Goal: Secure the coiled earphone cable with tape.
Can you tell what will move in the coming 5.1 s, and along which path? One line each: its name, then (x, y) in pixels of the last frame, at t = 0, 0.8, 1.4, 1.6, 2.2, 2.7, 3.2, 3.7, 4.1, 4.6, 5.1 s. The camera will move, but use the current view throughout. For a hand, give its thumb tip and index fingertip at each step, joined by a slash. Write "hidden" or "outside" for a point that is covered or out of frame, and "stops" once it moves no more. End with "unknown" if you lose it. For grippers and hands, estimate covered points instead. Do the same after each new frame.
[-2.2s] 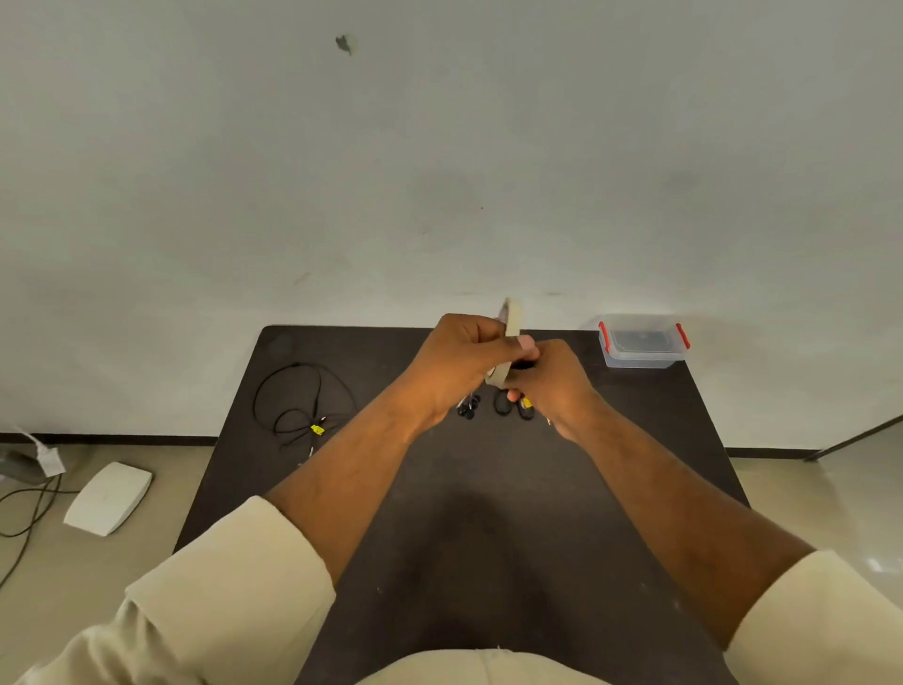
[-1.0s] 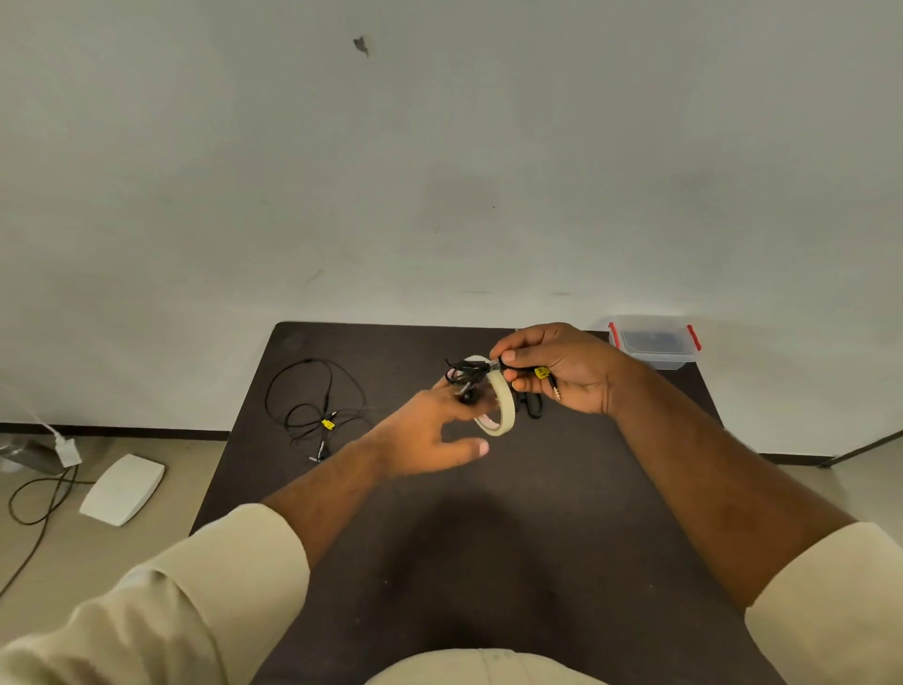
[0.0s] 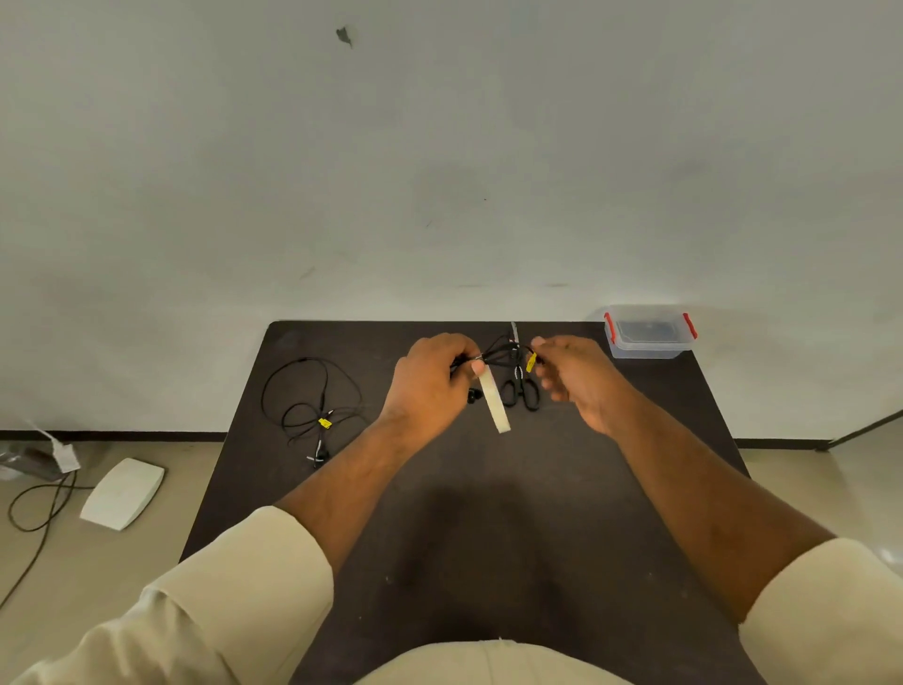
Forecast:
roll of masking tape: (492, 397) (485, 357) (488, 378) (510, 388) (509, 410) (500, 403) (504, 398) (505, 407) (507, 412) (508, 419) (509, 421)
black earphones with yellow tag: (488, 362) (491, 400) (450, 395) (461, 405) (472, 397) (487, 404) (498, 406) (505, 406) (506, 415) (492, 412) (481, 422)
black-handled scissors: (518, 374) (518, 374) (518, 374) (518, 374) (518, 374) (518, 374) (518, 374) (518, 374) (518, 374) (563, 299) (557, 319)
left hand: (478, 361)/(482, 367) (486, 407)/(477, 407) (455, 388)/(454, 387) (463, 397)/(472, 394) (478, 387)/(481, 387) (502, 399)/(480, 403) (489, 394)/(497, 410) (512, 397)/(507, 410) (512, 406)/(505, 421) (500, 407)/(494, 411) (489, 411)/(484, 418)
right hand: (535, 342)/(524, 361) (480, 357)/(478, 361) (499, 415)/(496, 408) (522, 417)/(520, 401) (529, 425)/(513, 404) (498, 405)/(499, 427) (502, 397)/(525, 423) (512, 396)/(530, 414) (516, 411)/(530, 418) (514, 377)/(525, 391) (541, 394)/(549, 388)

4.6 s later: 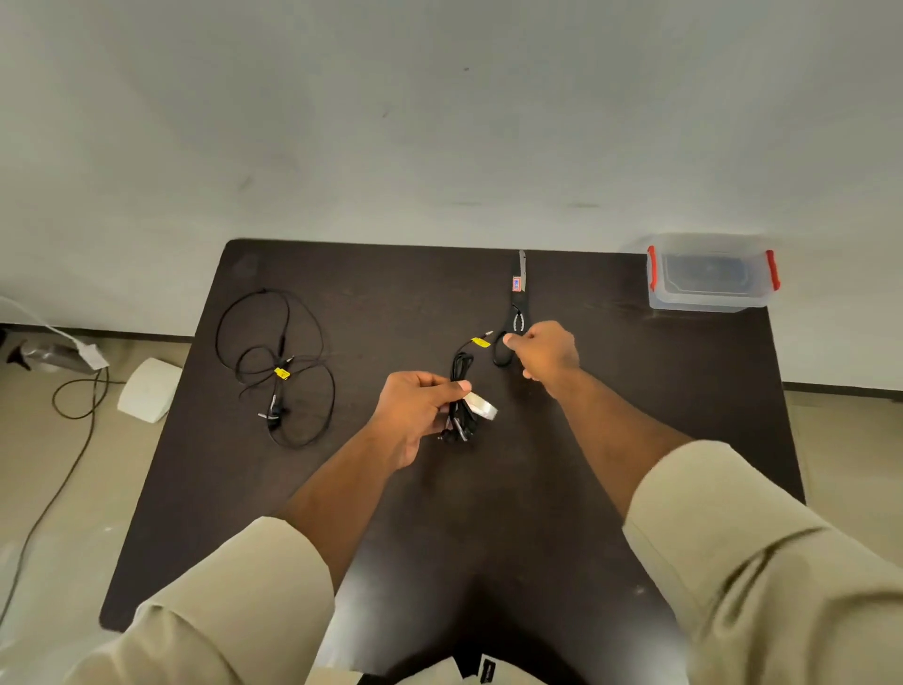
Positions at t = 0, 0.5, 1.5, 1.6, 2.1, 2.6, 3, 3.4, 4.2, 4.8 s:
roll of masking tape: (480, 405) (483, 406) (475, 399) (472, 400) (470, 407) (475, 413) (483, 410) (480, 413) (461, 424) (460, 415)
black earphones with yellow tag: (460, 395) (445, 405) (412, 427) (411, 427) (407, 434) (411, 447) (419, 443) (420, 441) (406, 447) (400, 440)
black-handled scissors: (519, 311) (529, 323) (492, 490) (487, 488) (472, 486) (465, 490) (467, 485) (467, 483) (542, 383) (516, 409)
left hand: (472, 389)/(462, 395) (456, 395)/(452, 398) (423, 396)/(446, 408) (422, 395)/(443, 408) (421, 401)/(435, 407) (427, 415)/(434, 415) (434, 413)/(439, 404) (434, 414)/(443, 410) (420, 411)/(421, 417) (415, 412)/(423, 413)
right hand: (506, 335)/(519, 353) (542, 356)/(554, 347) (514, 520)/(502, 552) (506, 517)/(499, 551) (483, 503)/(482, 543) (467, 512)/(470, 540) (468, 515)/(477, 541) (460, 520)/(488, 540) (542, 424)/(559, 448) (488, 421)/(494, 397)

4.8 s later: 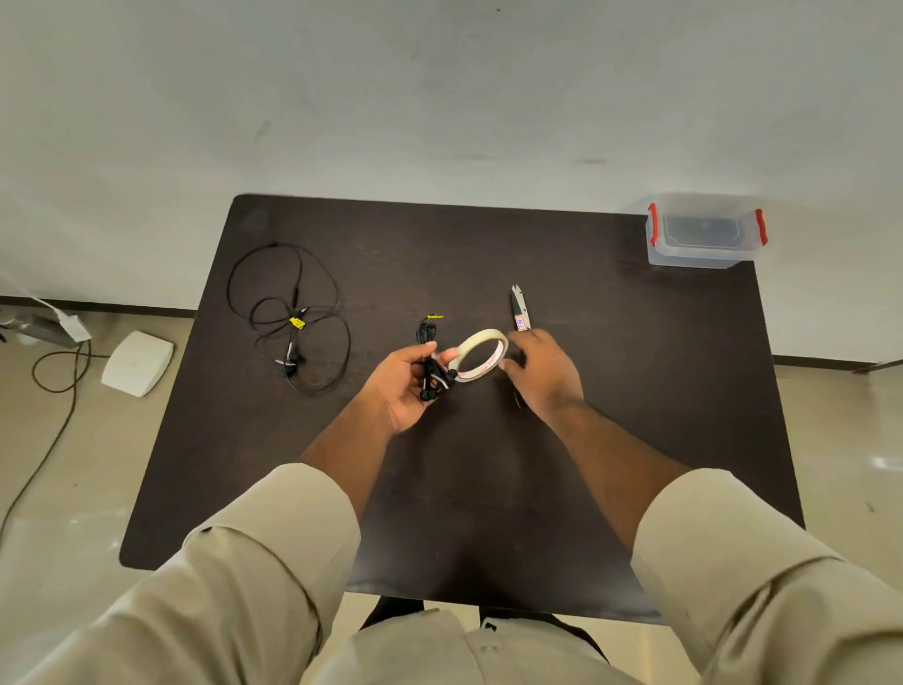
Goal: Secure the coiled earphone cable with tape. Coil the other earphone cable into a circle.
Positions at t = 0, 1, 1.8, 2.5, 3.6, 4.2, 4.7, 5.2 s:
roll of masking tape: (478, 354) (514, 383) (498, 373) stops
black earphones with yellow tag: (430, 366) (520, 339) (588, 341) (596, 362) stops
black earphones with yellow tag: (289, 315) (289, 315) (289, 315) (289, 315) (266, 256) (398, 165) (453, 124) (473, 125)
left hand: (437, 348)/(444, 351) (525, 323)/(548, 324) (491, 354)/(495, 339) (253, 355)/(258, 339) (258, 235)/(267, 237) (280, 169)/(282, 176) (424, 111)/(421, 134) (468, 112)/(450, 129)
right hand: (505, 360)/(509, 340) (533, 343)/(530, 333) (579, 351)/(595, 345) (320, 337)/(324, 334) (280, 249)/(296, 265) (681, 175)/(673, 188) (599, 166)/(603, 186) (571, 152)/(567, 167)

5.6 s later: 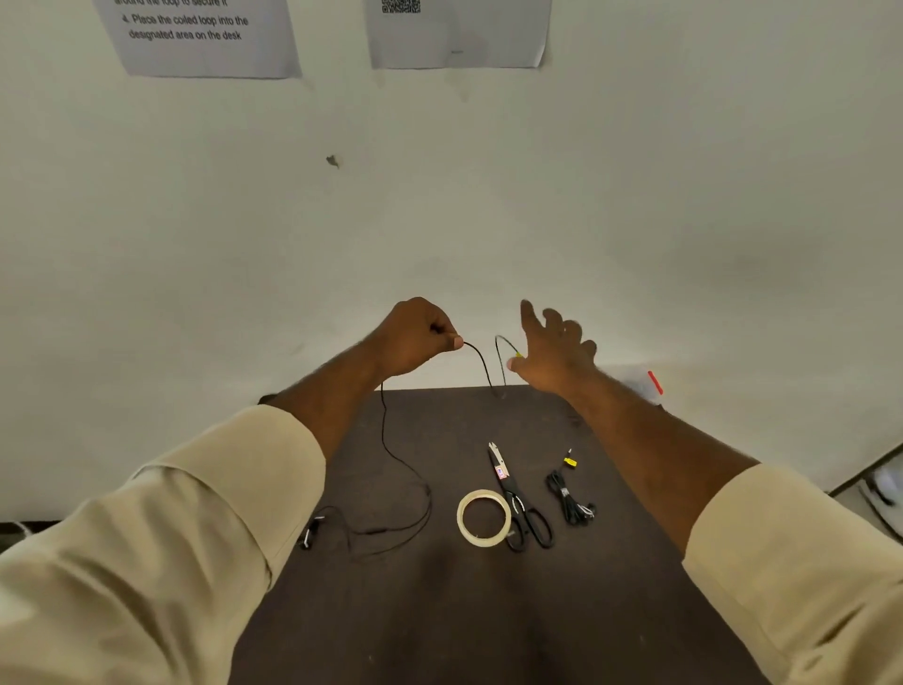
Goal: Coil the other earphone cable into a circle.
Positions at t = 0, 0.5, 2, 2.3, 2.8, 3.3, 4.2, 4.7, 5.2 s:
black earphones with yellow tag: (457, 342) (459, 345) (438, 317) (442, 316) (433, 320) (446, 316) (486, 286) (453, 354) (411, 440)
left hand: (460, 339)/(454, 345) (466, 342)/(457, 349) (438, 316)/(433, 325) (422, 312)/(420, 329) (390, 315)/(402, 322) (443, 316)/(440, 320) (378, 314)/(381, 323) (352, 380)/(352, 389) (411, 422)/(420, 418)
right hand: (506, 358)/(524, 303) (466, 355)/(465, 346) (440, 326)/(444, 318) (462, 320)/(461, 321) (479, 340)/(484, 301) (444, 315)/(453, 303) (510, 284)/(513, 289) (462, 350)/(478, 359) (415, 434)/(433, 438)

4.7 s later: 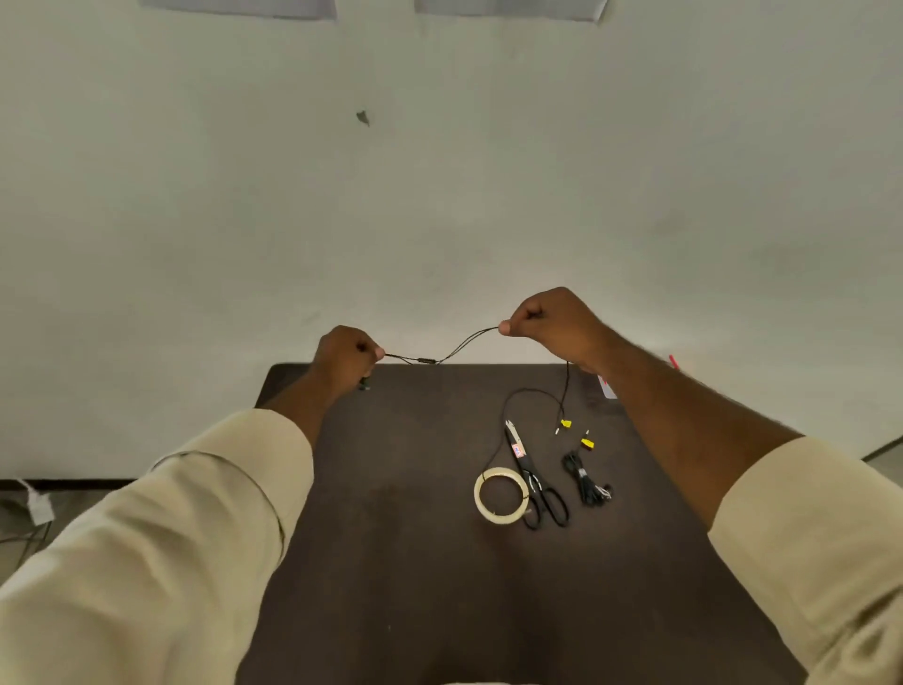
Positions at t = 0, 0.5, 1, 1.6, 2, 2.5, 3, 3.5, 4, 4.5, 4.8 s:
black earphones with yellow tag: (485, 331) (436, 417) (439, 420) (465, 391) (452, 376) (454, 381) (462, 425) (444, 397) (500, 398) (494, 368) (508, 373)
left hand: (377, 353)/(376, 362) (438, 399)/(445, 395) (382, 399)/(381, 400) (429, 385)/(427, 372) (404, 364)/(413, 373) (450, 369)/(459, 380) (500, 400)/(498, 383) (447, 349)/(453, 358) (495, 398)/(505, 401) (482, 349)/(485, 354) (498, 332)/(505, 334)
right hand: (499, 327)/(515, 337) (442, 412)/(459, 416) (514, 423)/(517, 427) (522, 404)/(520, 405) (527, 393)/(529, 395) (516, 398)/(519, 401) (504, 406)/(507, 411) (527, 403)/(517, 412) (527, 323)/(508, 314) (498, 373)/(485, 373) (503, 369)/(477, 362)

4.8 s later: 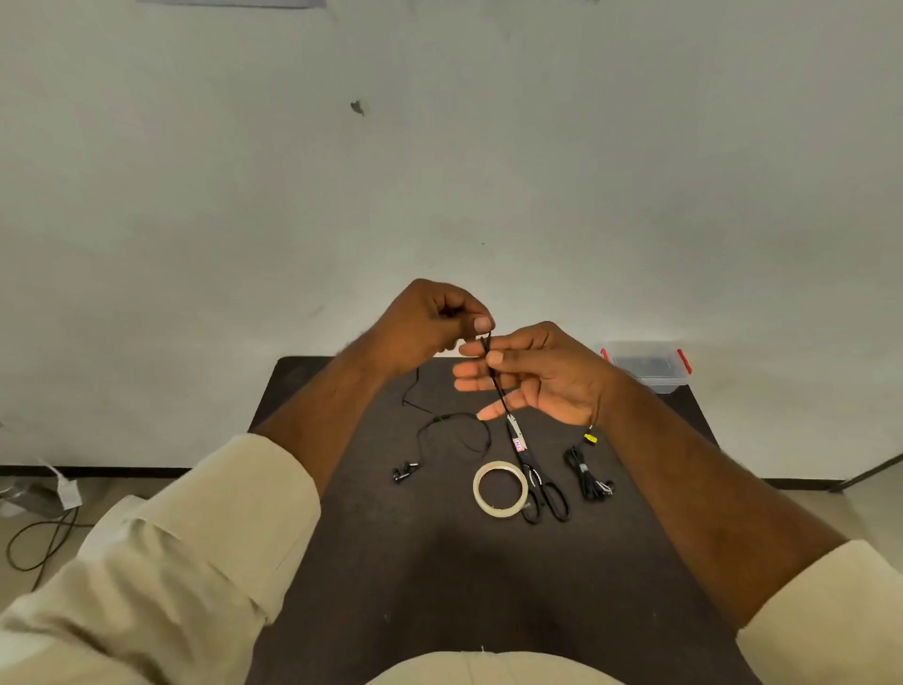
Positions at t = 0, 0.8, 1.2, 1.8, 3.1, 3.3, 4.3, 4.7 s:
black earphones with yellow tag: (492, 364) (485, 354) (485, 367) (512, 307) (483, 326) (477, 342) (496, 312) (503, 303)
left hand: (485, 323)/(491, 325) (456, 363)/(455, 363) (482, 308)/(485, 308) (477, 355)/(473, 363) (473, 372)/(470, 376) (454, 354)/(453, 356) (480, 341)/(498, 352) (471, 368)/(486, 384)
right hand: (486, 360)/(462, 353) (485, 351)/(472, 340) (477, 348)/(454, 346) (497, 291)/(482, 273) (474, 318)/(459, 313) (474, 341)/(461, 335) (509, 279)/(474, 266) (503, 282)/(492, 265)

